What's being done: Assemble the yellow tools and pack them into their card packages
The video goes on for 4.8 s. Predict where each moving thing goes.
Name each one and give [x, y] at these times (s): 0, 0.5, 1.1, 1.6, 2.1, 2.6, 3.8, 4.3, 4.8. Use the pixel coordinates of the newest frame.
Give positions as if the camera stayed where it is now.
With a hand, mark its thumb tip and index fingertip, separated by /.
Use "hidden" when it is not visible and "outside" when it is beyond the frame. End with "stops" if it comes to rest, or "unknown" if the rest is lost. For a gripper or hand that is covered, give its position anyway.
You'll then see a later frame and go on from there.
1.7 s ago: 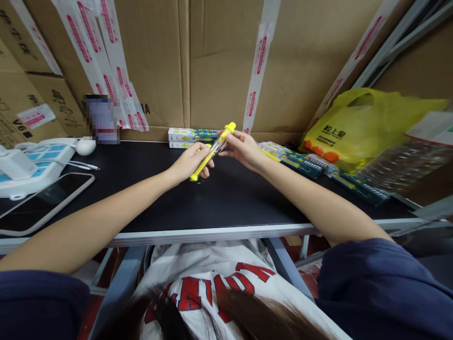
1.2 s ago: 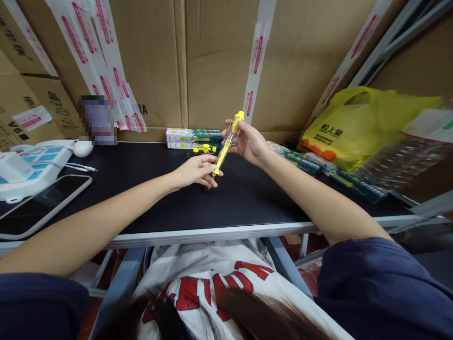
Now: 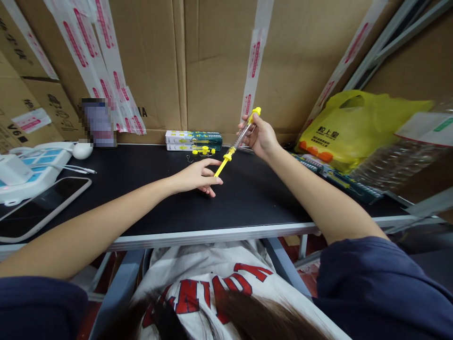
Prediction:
assembled yellow tool with metal shaft: [236, 144] [229, 144] [209, 161] [214, 167] [216, 167] [208, 168] [208, 168] [210, 167] [212, 166]
long white and teal card package: [303, 163] [303, 163] [303, 163] [281, 156] [280, 152] [226, 150] [234, 163] [228, 160] [294, 145]
left hand: [224, 182]/[222, 166] [219, 174]/[216, 163] [195, 162]/[194, 163] [200, 172]/[199, 164] [204, 172]/[205, 162] [196, 151]/[201, 150] [213, 159]/[204, 159] [213, 157]/[204, 166] [198, 169]/[199, 166]
right hand: [246, 108]/[234, 117] [241, 113]/[233, 122] [220, 162]/[225, 161] [264, 152]/[271, 146] [268, 153]/[277, 138] [226, 158]/[219, 147] [208, 168]/[207, 150] [208, 171]/[213, 158] [245, 161]/[247, 158]

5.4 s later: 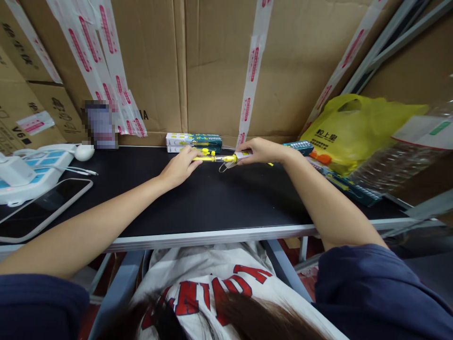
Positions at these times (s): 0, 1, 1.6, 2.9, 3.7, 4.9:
assembled yellow tool with metal shaft: [214, 159] [203, 168] [210, 159] [210, 153] [214, 155] hidden
long white and teal card package: [280, 152] [235, 171] [239, 170] [243, 168] [240, 168] [235, 179]
left hand: [200, 162]/[203, 158] [209, 173]/[208, 160] [202, 168]/[201, 163] [199, 144]/[196, 160] [208, 151]/[206, 163] [208, 175]/[201, 182]
right hand: [237, 165]/[237, 160] [213, 179]/[211, 172] [219, 170]/[213, 162] [219, 167]/[220, 157] [216, 167]/[220, 157] [211, 184]/[207, 169]

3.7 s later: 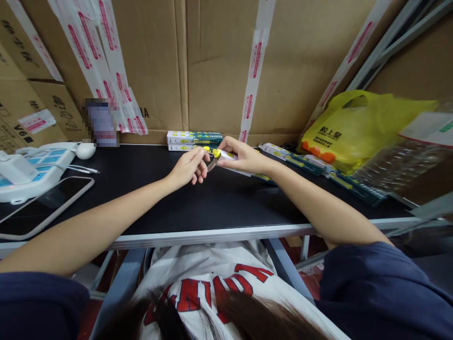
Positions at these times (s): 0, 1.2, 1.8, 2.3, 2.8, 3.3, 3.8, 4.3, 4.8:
long white and teal card package: [242, 166] [237, 177] [237, 175] [236, 174] [236, 172] [236, 177] [237, 172] [233, 170] [228, 171]
left hand: [209, 150]/[208, 161] [210, 173]/[203, 180] [213, 171]/[210, 172] [216, 167]/[210, 170] [221, 170]/[210, 172] [212, 172]/[211, 175] [207, 169]/[204, 158] [204, 166]/[203, 162] [204, 167]/[202, 163]
right hand: [217, 165]/[221, 156] [213, 183]/[208, 167] [213, 180]/[208, 156] [213, 181]/[206, 158] [212, 182]/[202, 156] [216, 190]/[204, 161] [219, 177]/[217, 164] [218, 175]/[205, 158] [217, 177]/[205, 160]

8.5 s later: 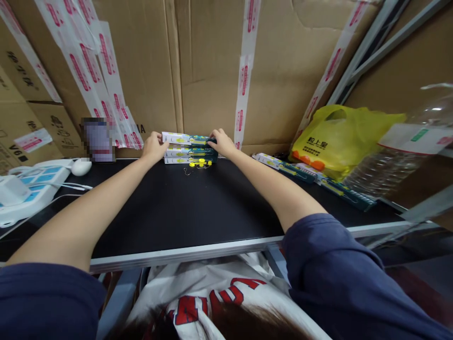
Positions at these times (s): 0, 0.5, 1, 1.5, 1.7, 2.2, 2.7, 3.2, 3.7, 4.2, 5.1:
thin yellow tube: [255, 169] [255, 169] [255, 169] [257, 165] [228, 159] [203, 178] [198, 176] [188, 170] [188, 166] [188, 166] [193, 178]
yellow plunger handle piece: [199, 162] [199, 162] [199, 162] [199, 162] [199, 162] [199, 162] [199, 162] [199, 162] [197, 165] [205, 176] [205, 177]
left hand: [167, 144]/[164, 138] [178, 155]/[168, 141] [193, 178]/[194, 176] [190, 180]/[193, 178] [197, 183]/[199, 182] [197, 178]/[196, 179] [195, 175]/[194, 175] [189, 171]/[189, 171] [186, 167]/[187, 168] [187, 168]/[187, 169] [195, 178]/[195, 179]
right hand: [209, 142]/[210, 139] [214, 146]/[211, 138] [255, 152]/[252, 153] [255, 161]/[257, 159] [233, 159]/[233, 158] [204, 179]/[205, 178] [205, 175]/[204, 175] [215, 165]/[211, 162] [200, 166]/[197, 162] [200, 178]/[198, 174] [201, 163]/[201, 160]

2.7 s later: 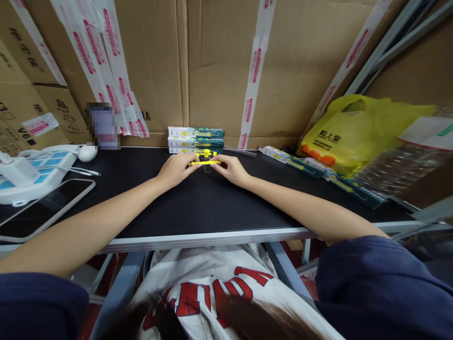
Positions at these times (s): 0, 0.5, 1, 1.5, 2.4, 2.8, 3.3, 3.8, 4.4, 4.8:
thin yellow tube: [205, 163] [195, 157] [195, 154] [195, 154] [201, 166] [205, 171] [204, 170] [204, 170] [207, 173] [204, 162]
yellow plunger handle piece: [205, 153] [205, 153] [202, 155] [210, 166] stops
small yellow cap: [214, 154] [215, 154] hidden hidden hidden [224, 165] [219, 165] stops
left hand: [200, 165]/[199, 166] [194, 161]/[194, 162] [191, 157]/[192, 158] [192, 158]/[192, 159] [200, 168]/[200, 169] [203, 174]/[202, 174] [201, 172]/[201, 172] [202, 173]/[201, 172] [207, 176]/[206, 176] [202, 163]/[200, 164]
right hand: [210, 166]/[209, 166] [220, 156]/[216, 154] [205, 156]/[202, 153] [205, 168]/[202, 165] [206, 154]/[206, 151] [223, 162]/[229, 163] [218, 168]/[217, 163] [217, 171]/[217, 165] [213, 176]/[214, 168] [221, 169]/[220, 159]

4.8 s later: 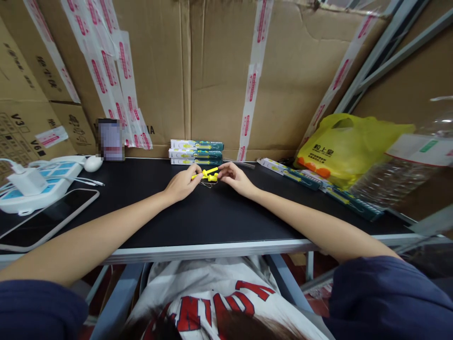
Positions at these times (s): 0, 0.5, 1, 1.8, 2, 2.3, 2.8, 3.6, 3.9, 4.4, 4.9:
thin yellow tube: [205, 174] [202, 171] [202, 170] [202, 172] [202, 172] [204, 175] [205, 180] [207, 181] stops
bent metal wire clip: [208, 184] [208, 184] [208, 184] [209, 186] [213, 190] [222, 190] [224, 188] [229, 188] [223, 183] [216, 188] hidden
left hand: [203, 175]/[201, 176] [201, 173]/[199, 177] [200, 174]/[202, 175] [198, 174]/[201, 177] [198, 174]/[200, 176] [201, 176]/[203, 178] [205, 183]/[205, 183] [205, 183]/[205, 185] [205, 182]/[207, 182] [210, 191]/[210, 183] [209, 186]/[208, 188]
right hand: [221, 180]/[220, 170] [227, 177]/[224, 176] [226, 180]/[222, 179] [215, 191]/[213, 190] [215, 194]/[221, 194] [232, 193]/[231, 194] [231, 190]/[222, 188] [239, 194]/[229, 192] [224, 186]/[223, 181] [214, 187]/[218, 183] [213, 187]/[217, 183]

